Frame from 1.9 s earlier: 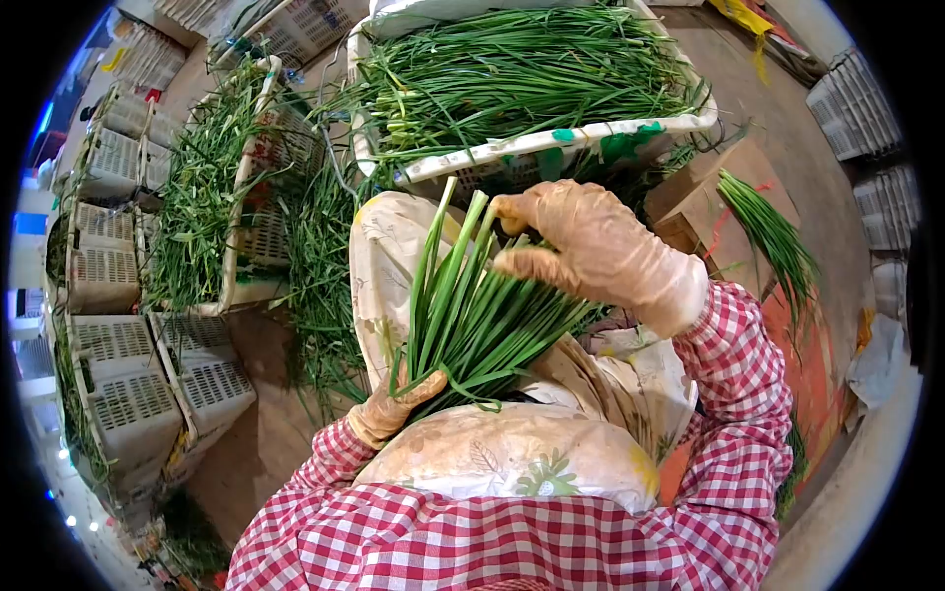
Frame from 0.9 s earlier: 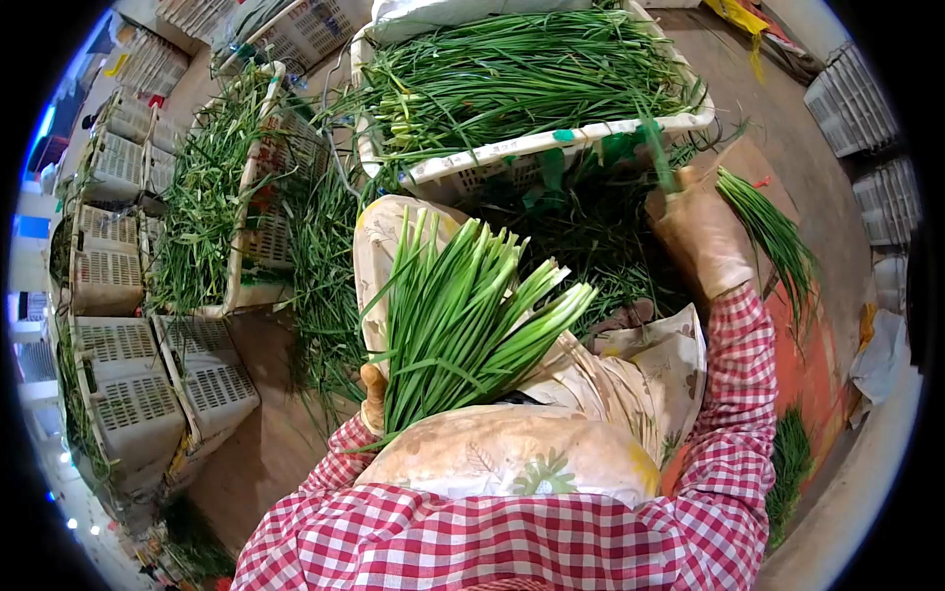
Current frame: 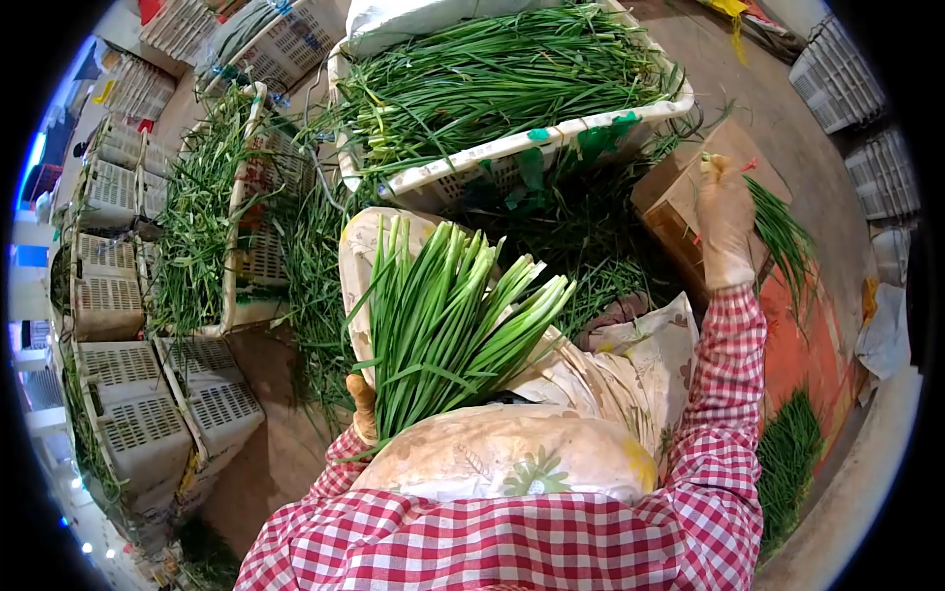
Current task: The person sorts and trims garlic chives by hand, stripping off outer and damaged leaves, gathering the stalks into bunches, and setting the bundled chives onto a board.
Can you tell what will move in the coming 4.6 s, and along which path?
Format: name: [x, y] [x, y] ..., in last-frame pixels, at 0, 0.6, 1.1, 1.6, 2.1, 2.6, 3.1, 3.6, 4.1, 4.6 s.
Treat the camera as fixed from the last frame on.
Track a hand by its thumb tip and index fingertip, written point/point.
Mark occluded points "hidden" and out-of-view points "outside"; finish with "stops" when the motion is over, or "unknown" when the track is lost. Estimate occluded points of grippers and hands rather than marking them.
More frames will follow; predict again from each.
bunch of garlic chives: hidden [446, 321] [449, 321] [456, 329] [453, 309] [518, 266] [592, 190] [703, 230] [640, 272] [530, 258]
right hand: [705, 161]/[713, 156] [609, 202]/[613, 202] [619, 178]/[628, 182] [629, 172]/[627, 171] [604, 239]/[609, 207] [567, 291]/[505, 294] [574, 235]/[534, 206] [726, 240]/[662, 191] [679, 328]/[613, 280] [525, 344]/[543, 251]

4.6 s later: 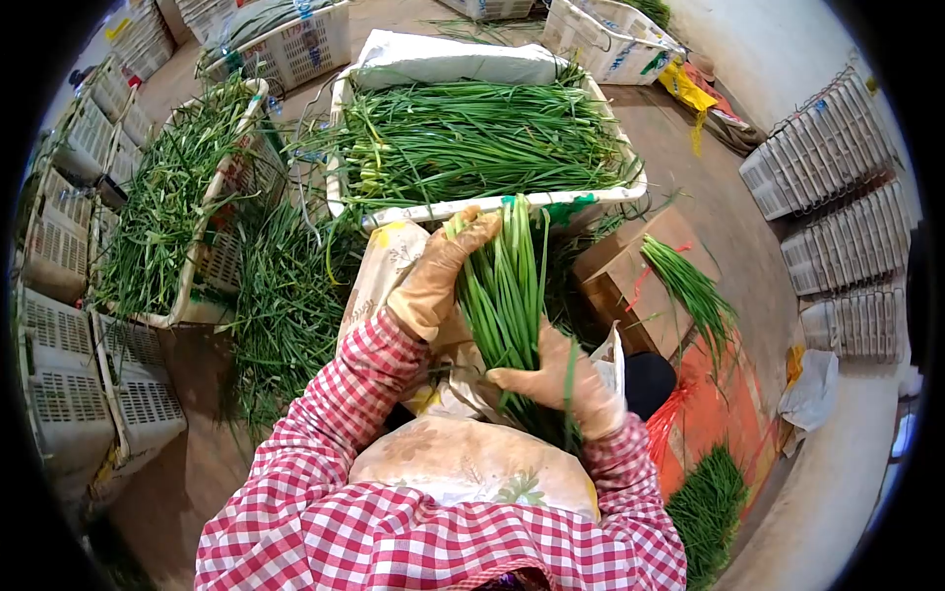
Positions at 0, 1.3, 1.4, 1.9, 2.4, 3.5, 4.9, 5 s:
bunch of garlic chives: [506, 303] [543, 307] [539, 253] [458, 143] [436, 234] [473, 181] [495, 214] [491, 215]
left hand: [485, 223]/[494, 203] [572, 205]/[558, 200] [594, 154]/[582, 149] outside [284, 91]/[322, 86] [467, 44]/[462, 48] [514, 345]/[521, 343] [506, 342]/[512, 340]
right hand: [495, 372]/[515, 299] [555, 263]/[563, 237] [552, 273]/[559, 253] [560, 325]/[569, 304] [663, 274]/[658, 255] [546, 241]/[564, 161] [527, 255]/[547, 238] [517, 260]/[533, 248]

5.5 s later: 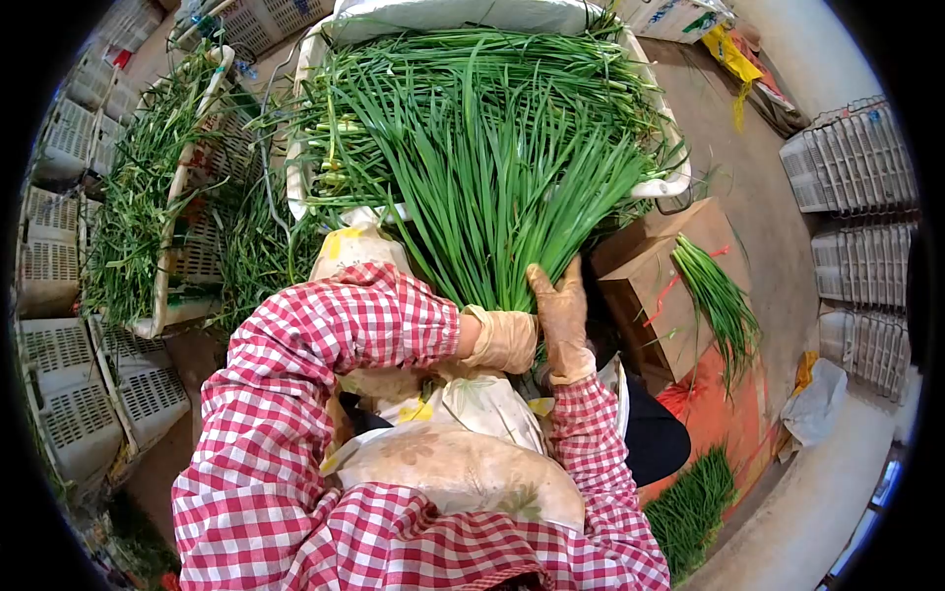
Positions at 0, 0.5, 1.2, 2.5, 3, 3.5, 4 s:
bunch of garlic chives: [487, 214] [485, 208] [495, 210] [491, 164] [502, 186] [527, 20] [865, 343]
left hand: [511, 359]/[516, 352] [496, 360]/[508, 345] [498, 344]/[502, 340] [520, 324]/[525, 320] [517, 333]/[520, 331] [818, 188]/[840, 164] unknown
right hand: [534, 266]/[560, 244] [524, 252]/[524, 230] [606, 342]/[611, 334] [455, 217]/[474, 216] [519, 291]/[514, 276] [734, 368]/[772, 289] [858, 342]/[909, 245]

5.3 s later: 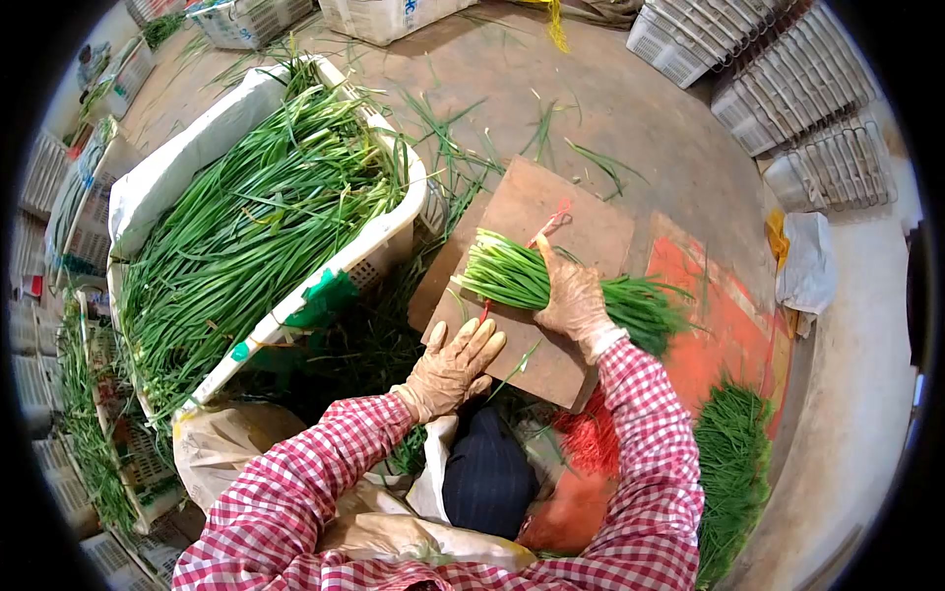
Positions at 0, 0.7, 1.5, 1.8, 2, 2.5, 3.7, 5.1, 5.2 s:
bunch of garlic chives: hidden hidden [311, 247] [312, 251] [317, 248] [243, 209] [56, 242] [124, 499] [170, 537]
left hand: [488, 381]/[500, 339] [424, 448]/[424, 405] [313, 288]/[294, 212] [312, 286]/[297, 226] [316, 274]/[301, 220] [237, 249]/[247, 208] [86, 321]/[64, 258] [170, 576]/[160, 529] outside/[201, 562]
right hand: [542, 312]/[544, 235] [497, 291]/[533, 218] [499, 287]/[527, 220] [501, 288]/[528, 221] [501, 287]/[527, 222] [501, 291]/[527, 218] [51, 286]/[43, 234] [235, 587]/[199, 519] [260, 523]/[207, 490]

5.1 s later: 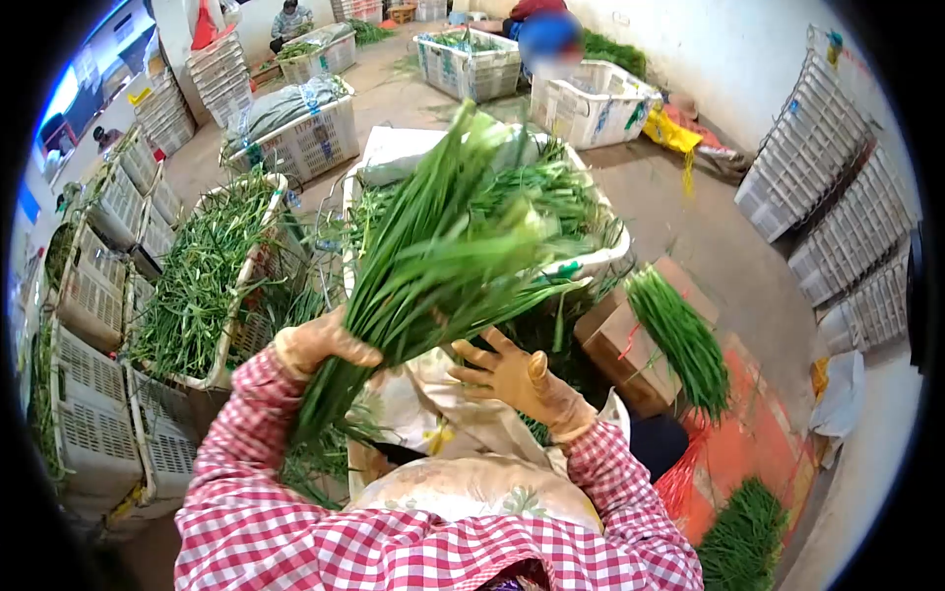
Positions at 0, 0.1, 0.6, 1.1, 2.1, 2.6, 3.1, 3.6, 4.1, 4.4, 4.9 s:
bunch of garlic chives: [421, 273] [421, 333] [425, 408] [413, 392] [441, 391] [462, 403] [411, 402] [411, 396] [407, 391] [414, 390] [402, 391]
left hand: [376, 366]/[408, 325] [365, 422]/[408, 380] [392, 482]/[413, 443] [379, 458]/[395, 435] [414, 457]/[414, 430] [418, 462]/[425, 436] [353, 422]/[390, 411] [337, 423]/[382, 406] [333, 421]/[383, 398] [333, 417]/[384, 391] [344, 412]/[376, 394]
right hand: [543, 350]/[474, 330] [550, 337]/[474, 325] [583, 268]/[564, 273] [586, 309]/[593, 303] [555, 303]/[565, 270] [508, 334]/[512, 340] [627, 331]/[638, 308] [586, 401]/[577, 411] [556, 382]/[534, 377] [546, 362]/[524, 361] [668, 311]/[651, 303]

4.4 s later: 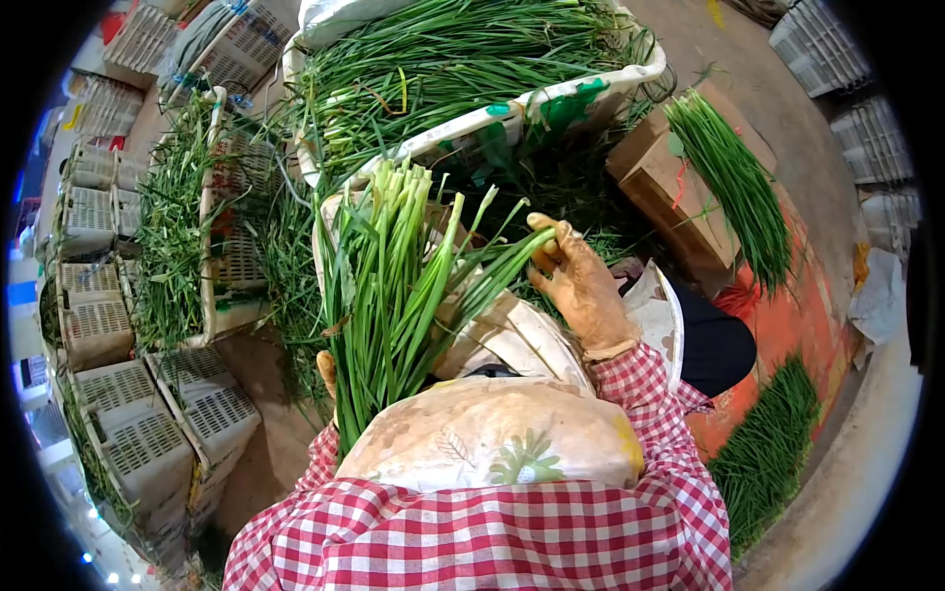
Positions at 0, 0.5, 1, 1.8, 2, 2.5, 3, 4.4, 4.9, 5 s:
bunch of garlic chives: [396, 291] [382, 295] [374, 296] [400, 292] [389, 282] [374, 292] [365, 285] [389, 293] [376, 294] [373, 295]
left hand: [305, 357]/[356, 304] [317, 345]/[349, 310] [304, 349]/[351, 303] [358, 369]/[384, 346] [368, 369]/[389, 351] [376, 388]/[385, 357] [385, 387]/[372, 346] [363, 378]/[389, 363] [345, 359]/[382, 330] [338, 361]/[372, 322]
right hand: [575, 224]/[543, 223] [739, 156]/[713, 141] [573, 189]/[589, 122] [572, 207]/[566, 146] [575, 156]/[569, 150] [468, 264]/[461, 228] [548, 164]/[553, 128] [545, 150]/[547, 135] [490, 303]/[457, 276] [528, 258]/[505, 230]

